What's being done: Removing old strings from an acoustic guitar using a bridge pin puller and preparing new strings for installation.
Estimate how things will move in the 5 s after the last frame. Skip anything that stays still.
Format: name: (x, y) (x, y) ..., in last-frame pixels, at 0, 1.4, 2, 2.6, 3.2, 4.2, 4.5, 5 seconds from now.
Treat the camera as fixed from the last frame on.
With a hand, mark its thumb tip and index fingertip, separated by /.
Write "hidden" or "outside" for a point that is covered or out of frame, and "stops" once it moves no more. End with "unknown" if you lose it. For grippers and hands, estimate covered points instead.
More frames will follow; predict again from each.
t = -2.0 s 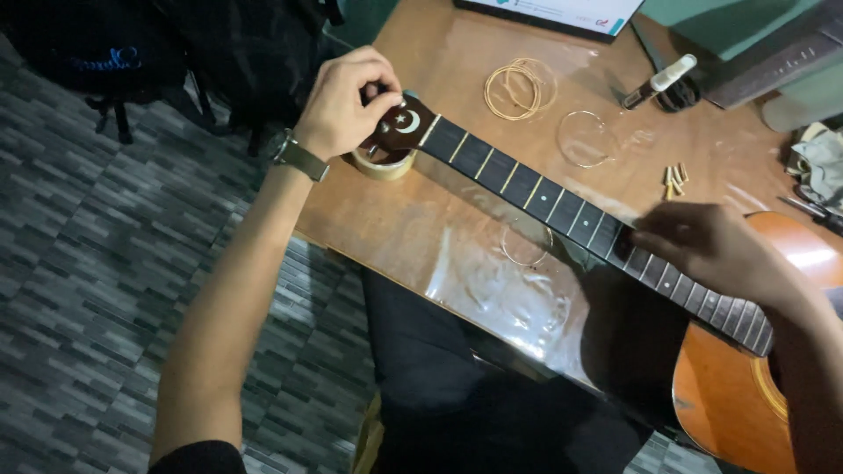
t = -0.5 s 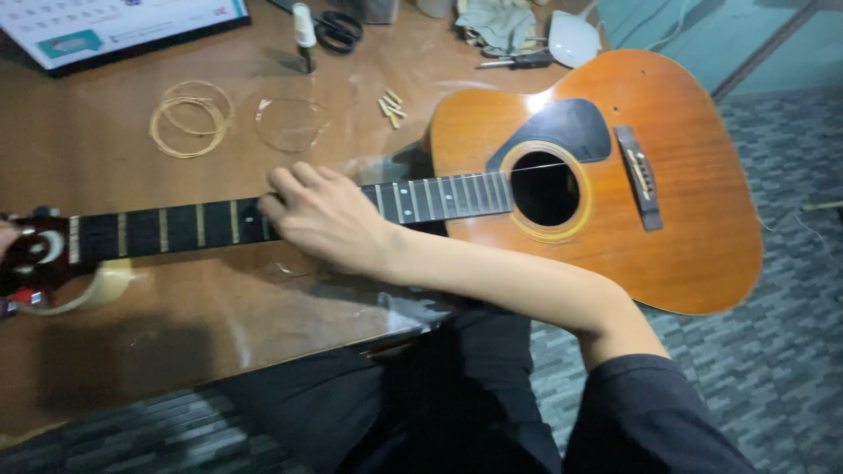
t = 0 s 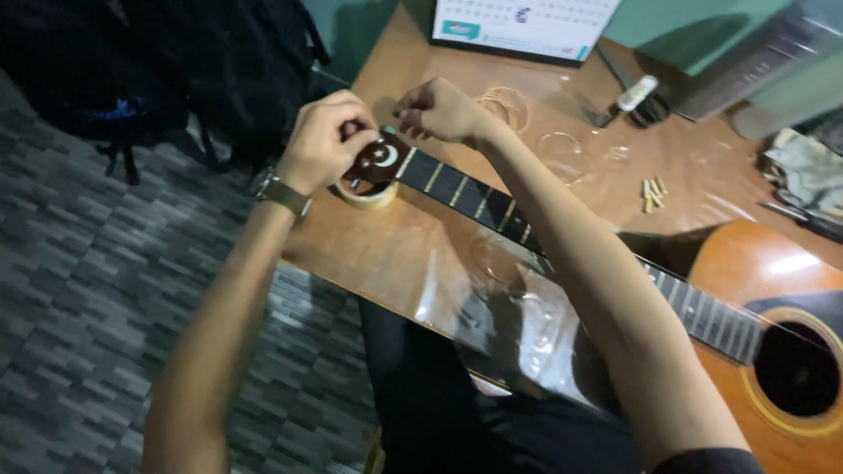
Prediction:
long straight guitar string: (645, 267) (667, 279) (673, 282) (673, 282) (669, 282) (583, 242) (582, 243) (650, 271)
left hand: (374, 133)/(373, 135) (351, 135)/(372, 133) (378, 134)/(375, 132) (375, 134)/(370, 134) (375, 136)/(371, 136) (368, 130)/(363, 126) (369, 132)/(364, 128) (380, 137)/(377, 137)
right hand: (402, 114)/(395, 122) (392, 137)/(378, 132) (395, 134)/(374, 129) (398, 135)/(381, 135) (388, 140)/(386, 135) (396, 127)/(405, 122) (397, 123)/(391, 131) (404, 131)/(379, 131)

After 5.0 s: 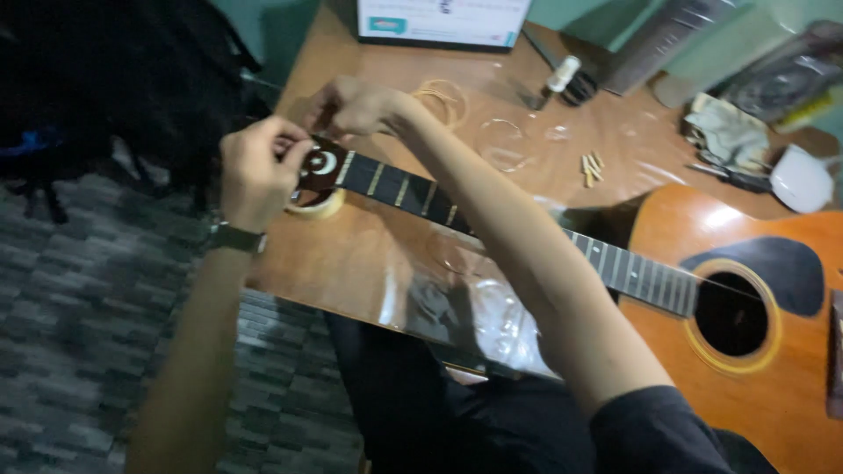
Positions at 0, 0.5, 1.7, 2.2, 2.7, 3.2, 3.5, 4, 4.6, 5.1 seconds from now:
long straight guitar string: (586, 242) (632, 263) (619, 258) (540, 232) (518, 229) (524, 226) (529, 227) (530, 226) (533, 231) (675, 264)
left hand: (308, 144)/(305, 143) (306, 144)/(300, 147) (304, 155)/(307, 133) (310, 140)/(297, 147) (287, 135)/(279, 146) (302, 135)/(294, 144) (310, 135)/(298, 141) (314, 137)/(302, 145) (299, 135)/(292, 146) (702, 202)/(726, 189)
right hand: (335, 134)/(310, 137) (328, 130)/(316, 138) (330, 138)/(316, 141) (311, 121)/(336, 146) (312, 115)/(342, 141) (341, 134)/(320, 145) (336, 135)/(336, 141) (345, 132)/(347, 147) (346, 136)/(342, 104) outside

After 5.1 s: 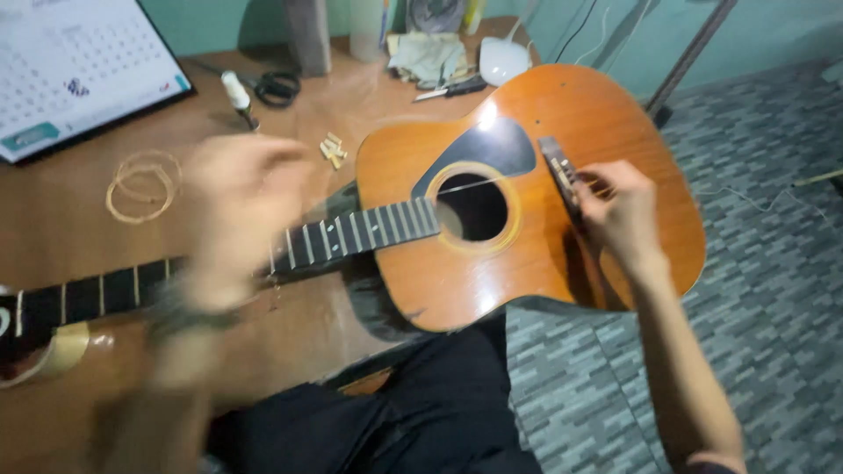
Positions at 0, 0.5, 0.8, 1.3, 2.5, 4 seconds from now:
left hand: (303, 164)/(302, 146) (548, 161)/(555, 164) (551, 160)/(553, 158) (554, 161)/(553, 160) (543, 169)/(544, 171) (548, 160)/(553, 164)

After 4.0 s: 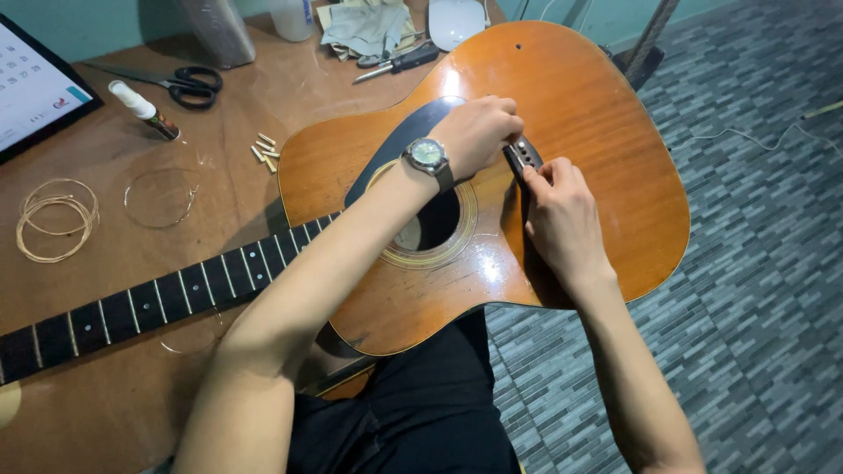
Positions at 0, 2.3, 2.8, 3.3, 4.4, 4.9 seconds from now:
long straight guitar string: (240, 252) (255, 261) (281, 239) (279, 239) (218, 300) (209, 306)
left hand: (502, 139)/(508, 144) outside outside outside outside outside

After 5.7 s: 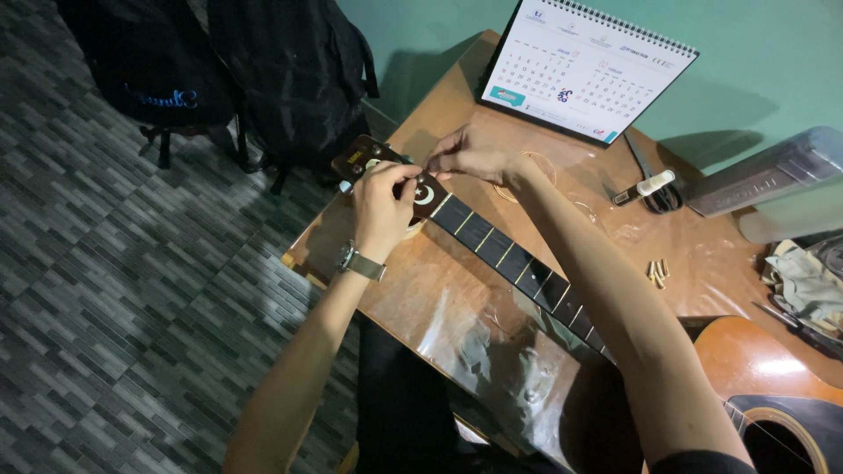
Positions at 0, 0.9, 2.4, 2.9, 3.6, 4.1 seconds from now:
long straight guitar string: (735, 409) (737, 408) (737, 407) (719, 394) (720, 397) (645, 343)
left hand: (411, 180)/(420, 172) (419, 189)/(430, 182) (496, 269)/(493, 222) (497, 271)/(495, 221) (501, 272)/(493, 232) (521, 323)/(518, 321)
right hand: (419, 174)/(418, 171) (423, 184)/(418, 177) (429, 172)/(425, 172) (433, 181)/(420, 162) (434, 182)/(427, 166) (527, 355)/(534, 340)

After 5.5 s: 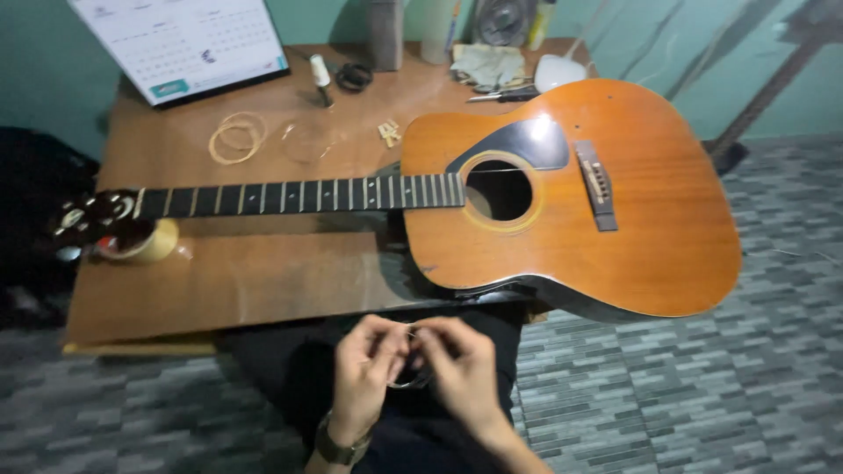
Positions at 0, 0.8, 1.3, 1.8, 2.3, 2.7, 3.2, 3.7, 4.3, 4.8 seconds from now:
left hand: (397, 330)/(399, 338) (382, 348)/(397, 366) (377, 348)/(388, 364) (402, 351)/(401, 344) (409, 338)/(417, 340) (401, 363)/(407, 367) (391, 343)/(394, 356) (395, 350)/(402, 350) (396, 366)/(398, 352) (402, 366)/(409, 353)
right hand: (420, 332)/(413, 329) (438, 337)/(431, 344) (421, 336)/(418, 348) (434, 343)/(431, 354) (447, 348)/(438, 349) (432, 340)/(429, 355) (420, 343)/(422, 343) (427, 345)/(439, 343) (439, 353)/(437, 330) (436, 356)/(432, 329)

